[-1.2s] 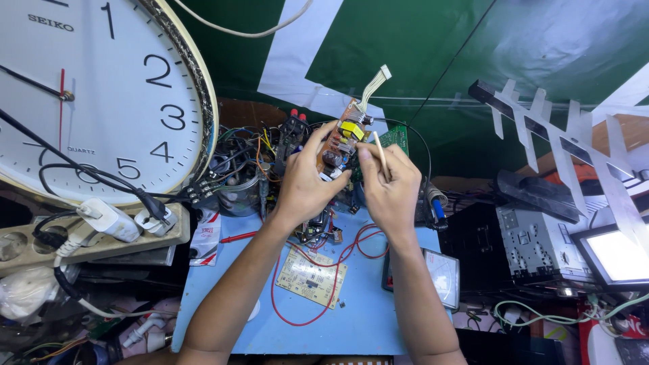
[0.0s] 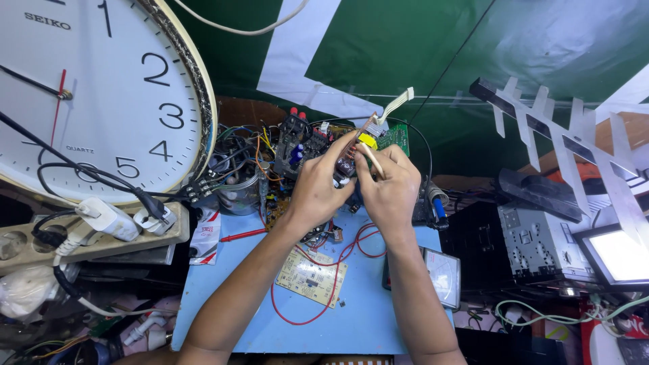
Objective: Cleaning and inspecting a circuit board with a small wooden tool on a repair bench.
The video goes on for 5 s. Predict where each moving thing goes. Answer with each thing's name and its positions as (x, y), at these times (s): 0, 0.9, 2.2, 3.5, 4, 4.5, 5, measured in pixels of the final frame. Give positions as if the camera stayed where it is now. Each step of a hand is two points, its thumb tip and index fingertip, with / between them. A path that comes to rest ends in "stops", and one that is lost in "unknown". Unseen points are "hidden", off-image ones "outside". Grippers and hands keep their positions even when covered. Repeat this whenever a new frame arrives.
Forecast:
small wooden stick tool: (372, 160) (369, 158) (367, 161) (381, 157) (399, 145) (400, 149) (388, 160)
left hand: (353, 179)/(357, 131) (346, 175)/(344, 129) (346, 180)/(344, 128) (342, 177)/(349, 126) (344, 182)/(355, 132) (341, 185)/(352, 131) (343, 182)/(344, 126)
right hand: (360, 155)/(358, 145) (353, 155)/(354, 144) (352, 156)/(349, 148) (354, 153)/(366, 149) (359, 153)/(378, 138) (356, 148)/(377, 135) (351, 152)/(360, 147)

